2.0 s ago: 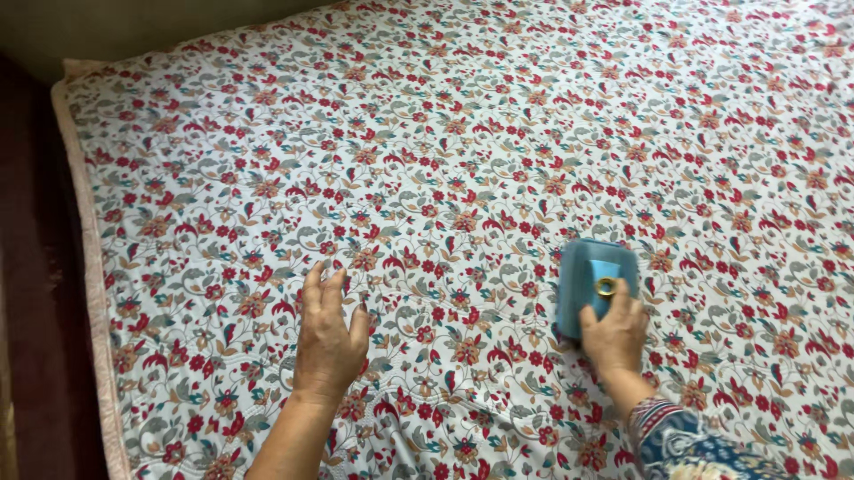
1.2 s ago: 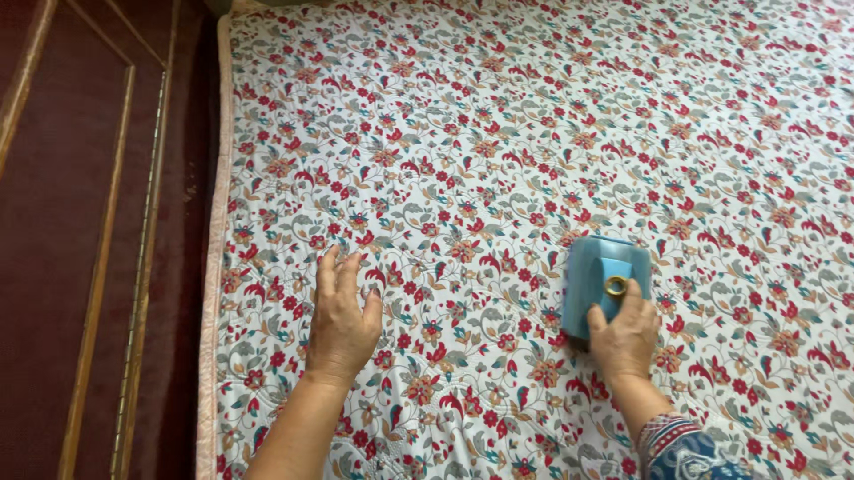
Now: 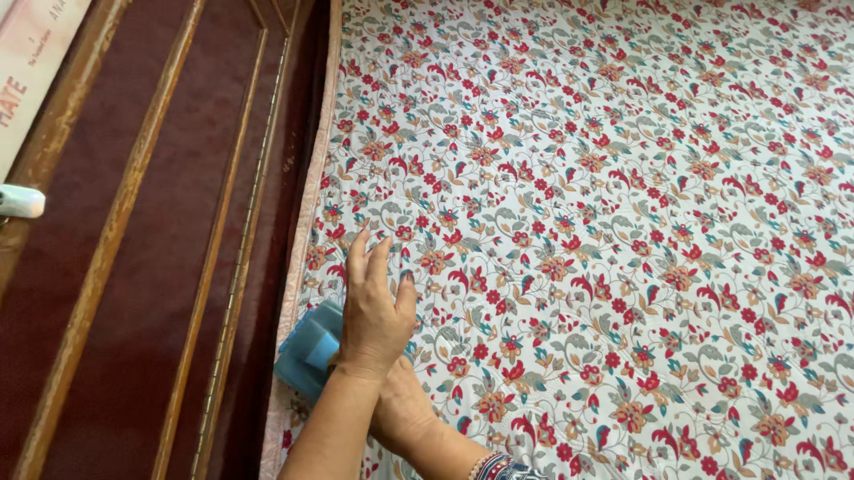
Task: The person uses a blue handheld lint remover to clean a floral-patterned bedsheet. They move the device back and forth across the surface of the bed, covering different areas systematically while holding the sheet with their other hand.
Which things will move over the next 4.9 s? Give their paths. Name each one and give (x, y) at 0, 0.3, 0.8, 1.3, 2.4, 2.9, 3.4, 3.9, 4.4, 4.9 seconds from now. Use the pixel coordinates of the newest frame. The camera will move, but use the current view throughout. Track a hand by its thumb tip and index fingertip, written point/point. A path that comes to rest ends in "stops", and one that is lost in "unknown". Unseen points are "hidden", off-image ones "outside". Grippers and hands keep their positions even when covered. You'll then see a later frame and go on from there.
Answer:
blue handheld lint remover: (318, 355) (532, 277) (501, 337) (779, 389) (687, 386) (827, 458) (634, 343) outside (800, 452) (788, 474)
left hand: (408, 278)/(386, 238) (429, 270)/(413, 228) (535, 281)/(530, 235) (571, 289)/(573, 246) (618, 339)/(634, 301) (535, 316)/(564, 284) (539, 314)/(563, 304) (630, 373)/(669, 344) (672, 437)/(711, 408) (716, 455)/(749, 425)
right hand: (343, 389)/(339, 363) (539, 309)/(558, 270) (488, 365)/(499, 328) (743, 397)/(808, 394) (670, 417)/(714, 400) (807, 476)/outside (629, 383)/(657, 342) outside outside/(836, 465) outside

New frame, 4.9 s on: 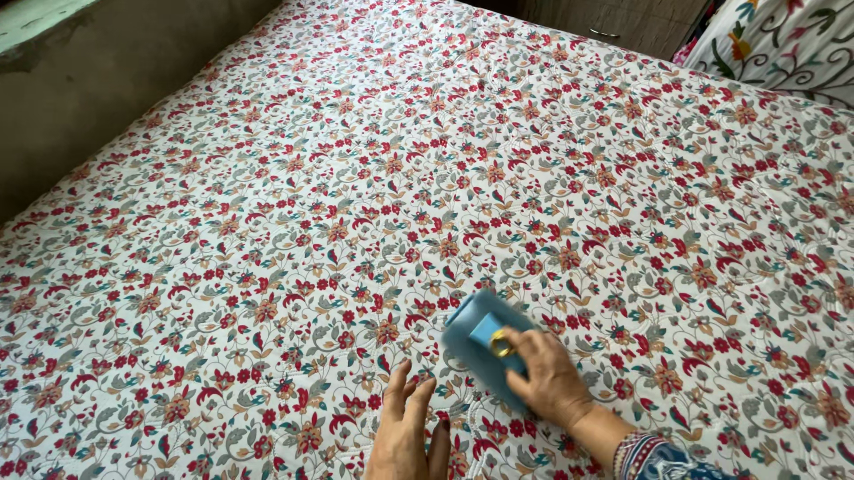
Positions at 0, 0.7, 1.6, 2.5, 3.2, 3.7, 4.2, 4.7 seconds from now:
blue handheld lint remover: (494, 344) (672, 326) (716, 373) (618, 290) (717, 261) (819, 302) (625, 311) outside
left hand: (437, 427)/(427, 381) (472, 425)/(462, 377) (570, 422)/(568, 369) (555, 422)/(552, 373) (541, 420)/(537, 370) (535, 423)/(531, 376) (561, 430)/(555, 387) (548, 419)/(542, 376)
right hand: (513, 370)/(506, 329) (660, 348)/(692, 322) (709, 397)/(749, 370) (612, 321)/(636, 286) (697, 280)/(745, 256) (802, 323)/(852, 302) (626, 345)/(647, 304) (848, 419)/outside

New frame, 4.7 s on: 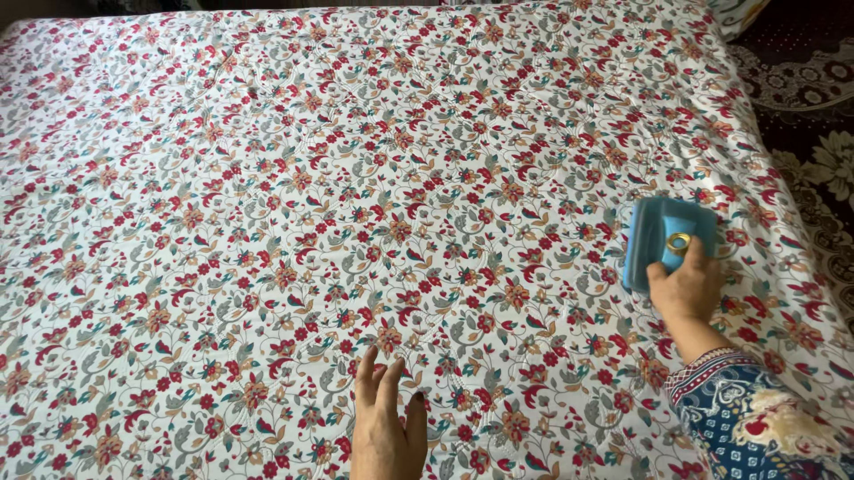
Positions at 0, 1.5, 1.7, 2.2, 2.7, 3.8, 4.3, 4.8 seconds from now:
blue handheld lint remover: (670, 244) (450, 259) (547, 229) (343, 320) (479, 235) outside (350, 289) outside
left hand: (412, 398)/(396, 360) (368, 362)/(363, 315) (303, 391)/(299, 347) (261, 422)/(244, 381) (214, 438)/(190, 412) outside outside outside
right hand: (655, 264)/(696, 235) (462, 284)/(463, 250) (537, 257)/(559, 223) (369, 334)/(352, 298) (476, 257)/(495, 230) outside/(244, 469) (355, 315)/(360, 270) outside

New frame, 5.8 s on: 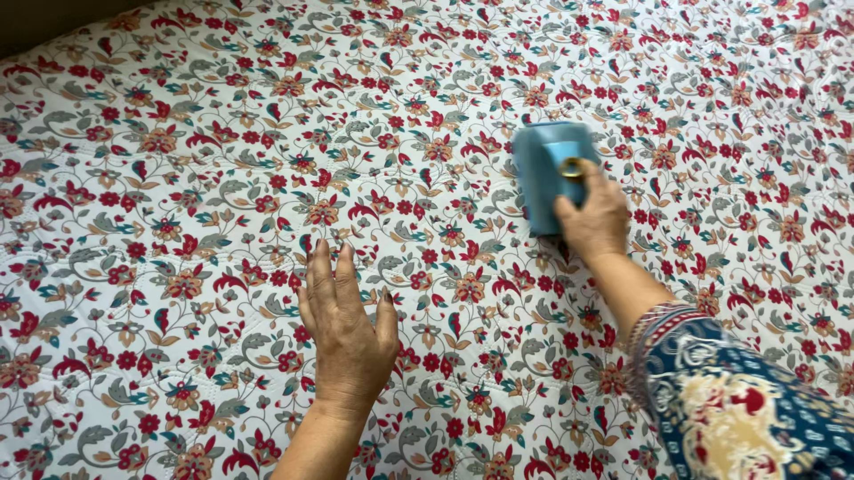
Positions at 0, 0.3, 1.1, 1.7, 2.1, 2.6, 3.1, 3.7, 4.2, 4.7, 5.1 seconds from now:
blue handheld lint remover: (558, 173) (614, 205) (734, 286) (673, 308) (652, 321) (715, 359) (543, 296) (654, 275) (540, 236) (389, 241) (486, 179)
left hand: (383, 301)/(341, 249) (401, 308)/(366, 253) (453, 291)/(432, 231) (489, 299)/(479, 236) (493, 300)/(487, 238) (490, 294)/(482, 237) (492, 293)/(485, 237) (451, 269)/(434, 216) (379, 269)/(354, 213) (345, 293)/(306, 245) (307, 311)/(254, 269)
right hand: (562, 205)/(585, 165) (609, 232)/(643, 200) (714, 303)/(768, 287) (670, 340)/(705, 310) (644, 352)/(676, 329) (703, 384)/(748, 367) (549, 330)/(574, 292) (632, 292)/(679, 276) (546, 262)/(562, 224) (402, 271)/(405, 227) (489, 204)/(506, 167)

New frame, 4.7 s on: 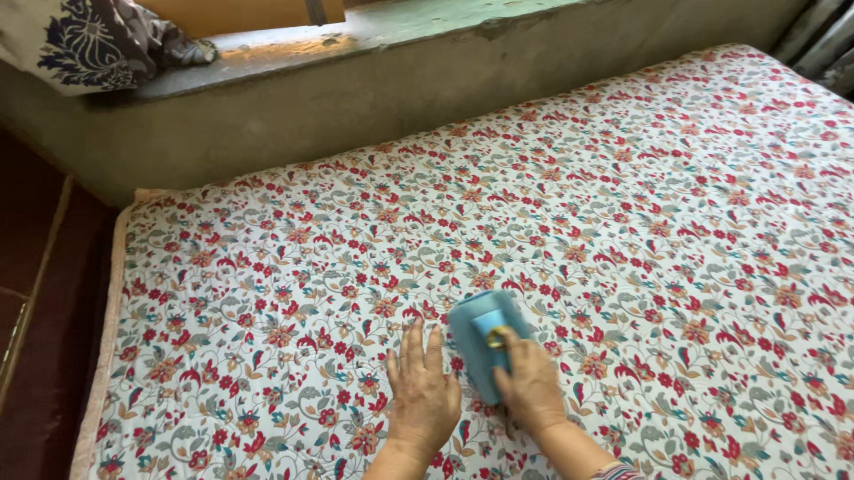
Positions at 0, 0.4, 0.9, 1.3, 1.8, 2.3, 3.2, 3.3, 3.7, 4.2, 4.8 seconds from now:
blue handheld lint remover: (491, 341) (586, 303) (399, 336) (613, 286) (451, 338) (690, 344) (741, 399) (658, 382) (755, 418) (680, 419) outside
left hand: (452, 377)/(431, 329) (418, 385)/(389, 339) (431, 386)/(398, 339) (431, 387)/(403, 343) (482, 380)/(457, 332) (504, 383)/(484, 332) (556, 394)/(545, 340) (568, 404)/(566, 347) (577, 398)/(576, 341) (619, 431)/(622, 379) (616, 424)/(618, 371)
right hand: (498, 371)/(507, 331) (587, 327)/(607, 295) (426, 363)/(422, 324) (601, 307)/(630, 281) (481, 378)/(474, 334) (680, 368)/(721, 347) (729, 425)/(774, 403) (661, 418)/(685, 385) (759, 453)/(795, 423) (691, 457)/(718, 422) outside

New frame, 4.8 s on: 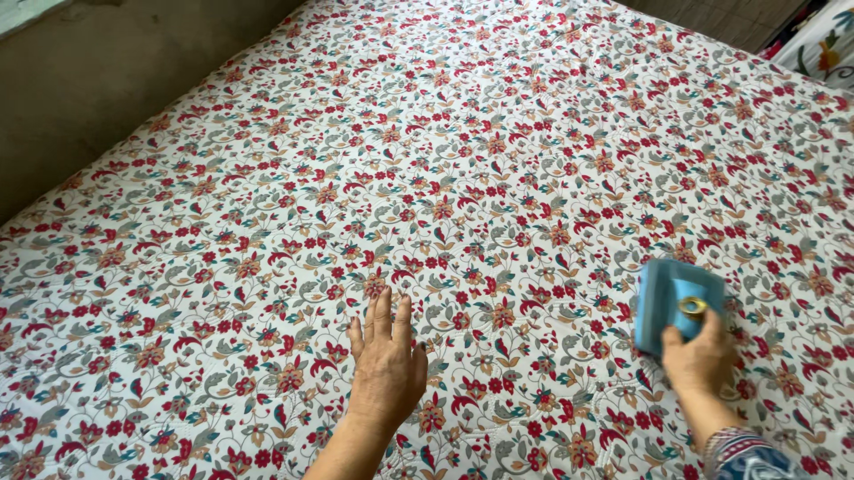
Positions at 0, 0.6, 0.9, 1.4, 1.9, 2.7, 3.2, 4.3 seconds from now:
blue handheld lint remover: (681, 307) (661, 301) (645, 310) (673, 274) (624, 304) (737, 346) outside outside
left hand: (417, 345)/(401, 299) (394, 372)/(384, 316) (404, 384)/(399, 325) (429, 386)/(440, 322) (596, 384)/(589, 325) (618, 406)/(615, 344) (628, 409)/(628, 346) (642, 393)/(645, 323)
right hand: (669, 331)/(708, 311) (657, 328)/(690, 303) (638, 335)/(672, 313) (673, 301)/(703, 269) (626, 339)/(644, 303) (732, 377)/(767, 351) outside outside

